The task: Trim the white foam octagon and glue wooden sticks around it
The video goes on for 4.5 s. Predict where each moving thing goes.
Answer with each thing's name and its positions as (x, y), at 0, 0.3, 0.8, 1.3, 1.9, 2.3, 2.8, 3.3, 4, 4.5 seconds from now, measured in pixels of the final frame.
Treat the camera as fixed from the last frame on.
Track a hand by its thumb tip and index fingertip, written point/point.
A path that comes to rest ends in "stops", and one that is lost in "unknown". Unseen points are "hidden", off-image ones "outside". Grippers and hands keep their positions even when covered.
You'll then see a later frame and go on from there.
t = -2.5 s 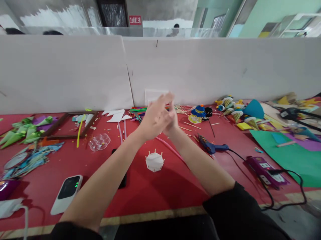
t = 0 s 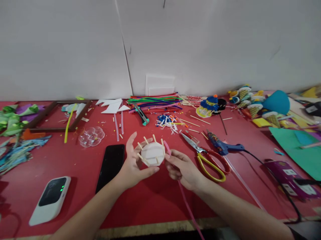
white foam octagon with wooden sticks: (152, 153) (148, 148) (145, 147) (148, 152) (151, 155) (151, 154) (145, 146) (149, 146) (146, 144) (151, 147)
pink pipe cleaner: (185, 198) (185, 197) (190, 196) (193, 197) (196, 200) (195, 202) (193, 198) (187, 193) (137, 188) (134, 190)
left hand: (158, 169)/(138, 134) (154, 160)/(134, 133) (153, 157)/(134, 134) (154, 163)/(145, 143) (156, 168)/(154, 149) (156, 167)/(145, 141) (153, 157)/(135, 134) (155, 157)/(138, 135) (150, 150)/(138, 137) (152, 154)/(136, 137)
right hand: (165, 155)/(170, 161) (171, 150)/(169, 154) (168, 162)/(163, 162) (169, 161)/(161, 160) (165, 166)/(157, 165) (167, 164)/(161, 163) (165, 158)/(167, 162) (158, 167)/(157, 168) (160, 161)/(165, 161) (165, 153)/(168, 154)

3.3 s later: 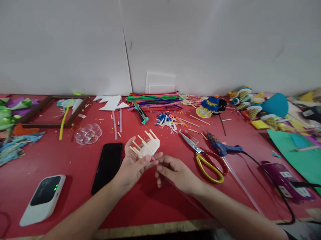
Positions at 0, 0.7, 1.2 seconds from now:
pink pipe cleaner: (185, 193) (134, 187) (132, 189)
left hand: (154, 157)/(136, 134) (149, 150)/(137, 136) (151, 154)/(135, 136)
right hand: (157, 167)/(155, 168) (159, 161)/(163, 161) (165, 153)/(167, 154)

